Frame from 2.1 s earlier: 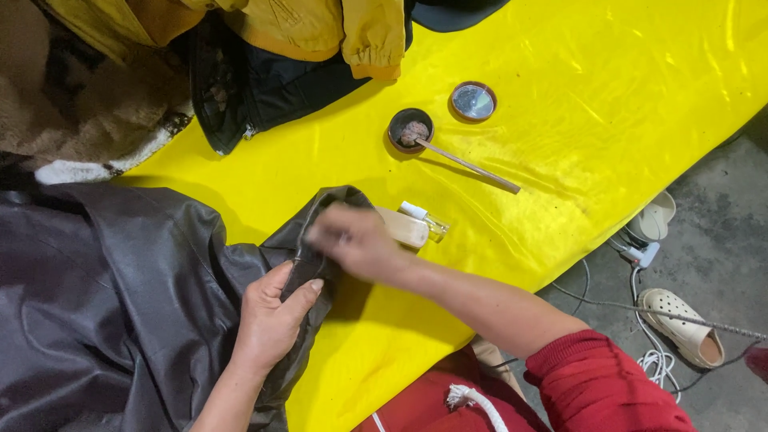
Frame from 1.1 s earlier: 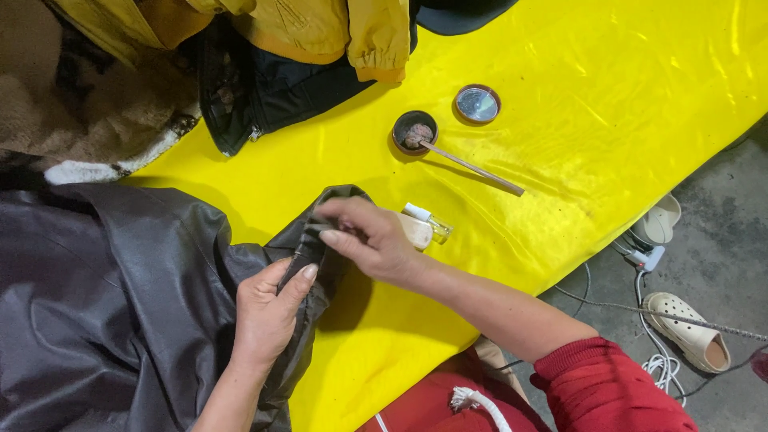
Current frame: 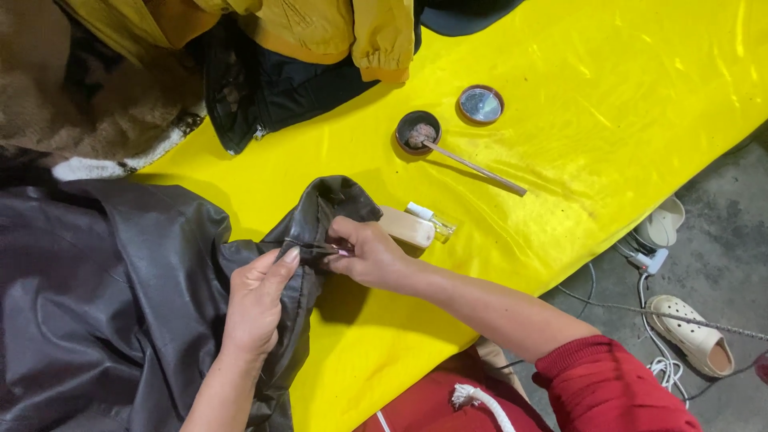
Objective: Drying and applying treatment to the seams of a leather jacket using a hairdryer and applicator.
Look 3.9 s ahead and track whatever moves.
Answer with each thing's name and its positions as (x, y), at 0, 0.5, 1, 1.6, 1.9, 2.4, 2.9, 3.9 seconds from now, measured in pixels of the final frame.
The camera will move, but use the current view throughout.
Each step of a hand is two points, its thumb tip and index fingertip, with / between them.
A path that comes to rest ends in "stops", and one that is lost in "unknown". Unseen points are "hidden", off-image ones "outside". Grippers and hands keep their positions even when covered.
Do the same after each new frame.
dark leather jacket: (144, 302) (139, 306) (137, 309) (139, 308) (138, 310) (140, 307) (138, 310) (125, 321)
pink thread snips: (319, 248) (348, 220) (308, 275) (306, 265) (323, 272) (327, 266) (331, 261) (308, 305)
left hand: (296, 253)/(309, 261) (312, 268)/(308, 262) (313, 279)/(305, 270) (314, 281)/(308, 268) (319, 279)/(311, 265) (323, 284)/(318, 278) (311, 281)/(303, 270) (295, 296)/(290, 280)
right hand: (323, 262)/(336, 251) (330, 230)/(328, 222) (310, 275)/(293, 255) (309, 265)/(297, 242) (306, 271)/(299, 247) (314, 232)/(322, 234) (310, 256)/(320, 226) (309, 311)/(287, 279)

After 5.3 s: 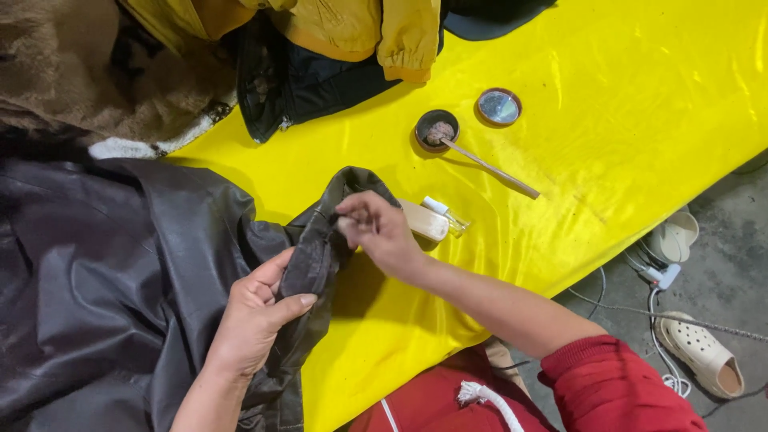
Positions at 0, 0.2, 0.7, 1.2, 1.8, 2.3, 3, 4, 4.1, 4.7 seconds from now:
dark leather jacket: (158, 294) (162, 288) (175, 286) (164, 293) (156, 303) (155, 299) (156, 295) stops
pink thread snips: (358, 227) (336, 255) (429, 167) (444, 177) stops
wooden brush: (424, 222) (424, 222) (424, 222) (407, 207) (324, 275) (313, 277) (368, 213) (325, 221) (320, 232) (314, 217)
left hand: (314, 296)/(307, 246) (310, 295)/(298, 247) (241, 266)/(235, 256) (305, 297)/(294, 282) (317, 326)/(307, 328) (314, 325)/(312, 323) (338, 227)/(340, 230) (338, 241)/(327, 229) (337, 247)/(327, 235) (336, 250)/(333, 241)
right hand: (339, 241)/(335, 218) (318, 262)/(320, 219) (436, 174)/(430, 160) (424, 211)/(406, 196) (341, 291)/(320, 283) (336, 279)/(319, 272) (349, 242)/(361, 201) (336, 231)/(322, 190) (329, 243)/(308, 214) (324, 233)/(305, 207)

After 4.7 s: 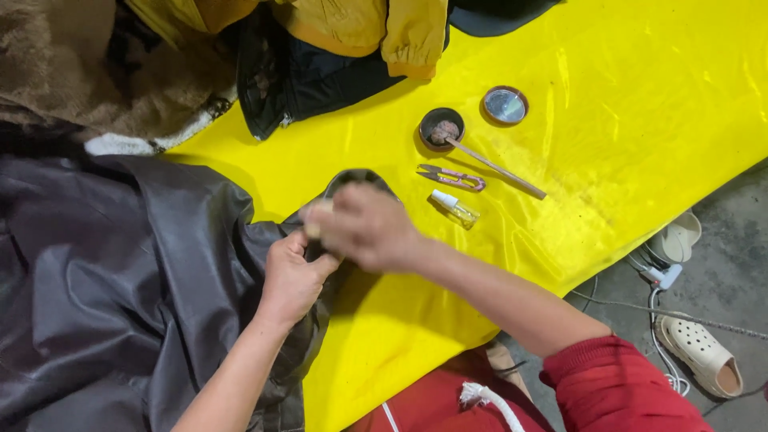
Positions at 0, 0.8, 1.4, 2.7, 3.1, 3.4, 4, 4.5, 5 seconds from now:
dark leather jacket: (154, 294) (155, 293) (154, 302) (152, 312) (146, 308) (149, 308) (153, 303) stops
wooden brush: (318, 221) (345, 209) (327, 273) (353, 172) (330, 163) (350, 184) (312, 257) (320, 204) (324, 212)
left hand: (339, 251)/(336, 242) (330, 277)/(335, 251) (297, 256)/(319, 265) (295, 235)/(307, 229) (268, 242)/(277, 237) (297, 263)/(294, 248) (308, 279)/(303, 259) (317, 305)/(313, 270) (305, 310)/(302, 290)
right hand: (327, 234)/(308, 208) (351, 222)/(336, 196) (341, 293)/(318, 270) (332, 214)/(337, 176) (333, 201)/(324, 167) (355, 219)/(346, 187) (322, 277)/(299, 240) (324, 233)/(303, 213) (334, 234)/(317, 231)

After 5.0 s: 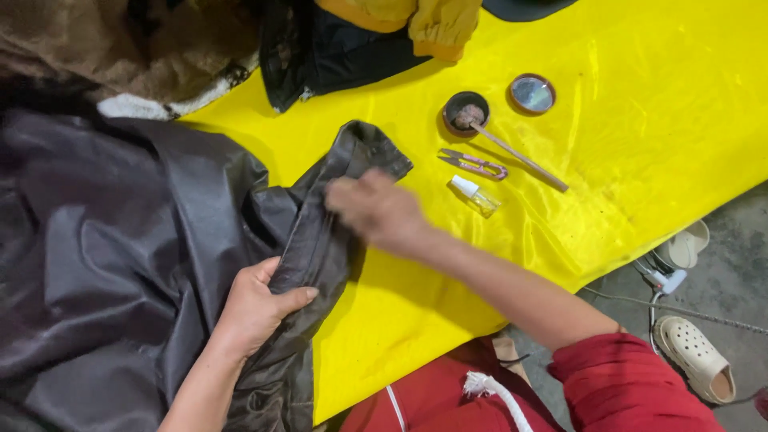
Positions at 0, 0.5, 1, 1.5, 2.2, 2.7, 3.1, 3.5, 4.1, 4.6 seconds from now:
dark leather jacket: (166, 274) (161, 279) (152, 282) (150, 283) (143, 274) (136, 277) (105, 299) (111, 288) (131, 288) (132, 297)
wooden brush: (341, 194) (383, 201) (427, 209) stops
left hand: (316, 292)/(314, 272) (297, 268)/(298, 266) (224, 243)/(230, 253) (193, 229)/(195, 234) (234, 190)/(241, 189) (230, 201)/(215, 189) (216, 263)/(215, 235) (271, 221)/(277, 216) (277, 272)/(263, 272) (257, 293)/(261, 296)
right hand: (348, 218)/(333, 213) (355, 205)/(388, 215) (299, 228)/(330, 229) (315, 248)/(335, 252) (317, 255)/(328, 257) (314, 176)/(314, 161) (275, 88)/(273, 98) (297, 120)/(302, 72) (320, 240)/(322, 163) (320, 231)/(314, 163)

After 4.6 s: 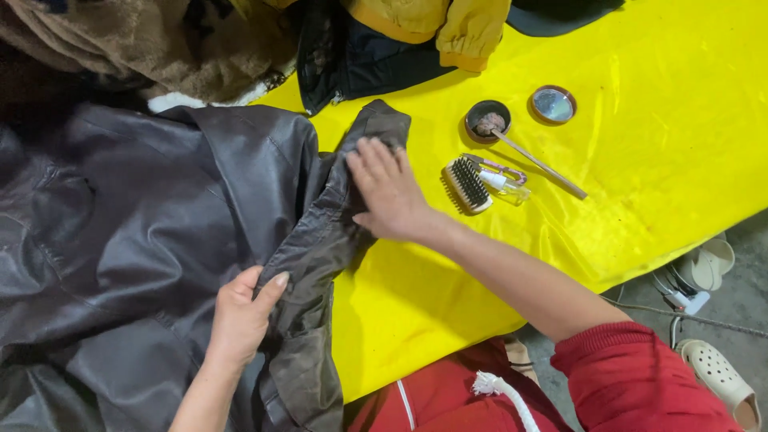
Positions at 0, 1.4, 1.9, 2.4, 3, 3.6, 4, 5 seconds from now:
dark leather jacket: (178, 264) (138, 267) (145, 272) (172, 277) (172, 277) (176, 274) (182, 272) (184, 265)
blue hairdryer: hidden hidden hidden (32, 353) (447, 181) (412, 204) (394, 223) (410, 214)
right hand: (345, 221)/(343, 157) (345, 238)/(346, 158) (347, 238)/(345, 157) (355, 206)/(356, 146) (414, 230)/(397, 214) (396, 293)/(391, 247) (397, 312)/(383, 266) (417, 322)/(399, 265)

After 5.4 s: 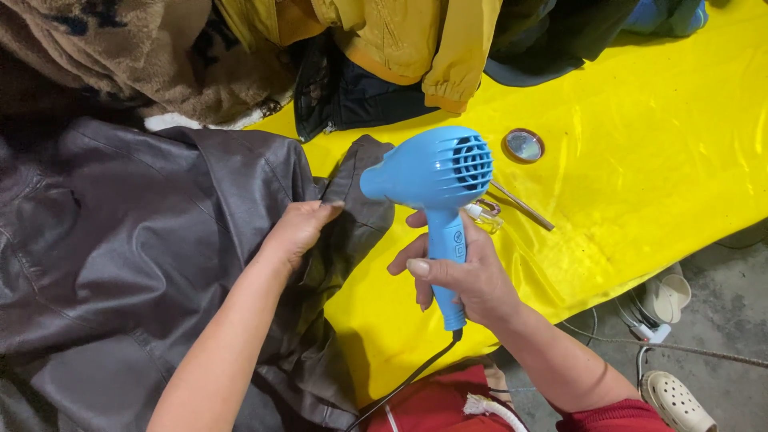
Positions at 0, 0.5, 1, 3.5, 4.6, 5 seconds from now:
dark leather jacket: (170, 278) (173, 275) (163, 286) (207, 247) (175, 175) (191, 266)
blue hairdryer: (433, 182) (411, 219) (408, 214) hidden hidden hidden
left hand: (337, 206)/(338, 211) (350, 214)/(344, 207) (297, 221)/(303, 202) (264, 301)/(224, 259) (104, 344)/(81, 313) (234, 382)/(198, 348)
right hand: (412, 266)/(408, 224) (415, 313)/(397, 267) (402, 312)/(391, 263) (304, 305)/(294, 297) (301, 33)/(290, 9) (356, 239)/(365, 228)

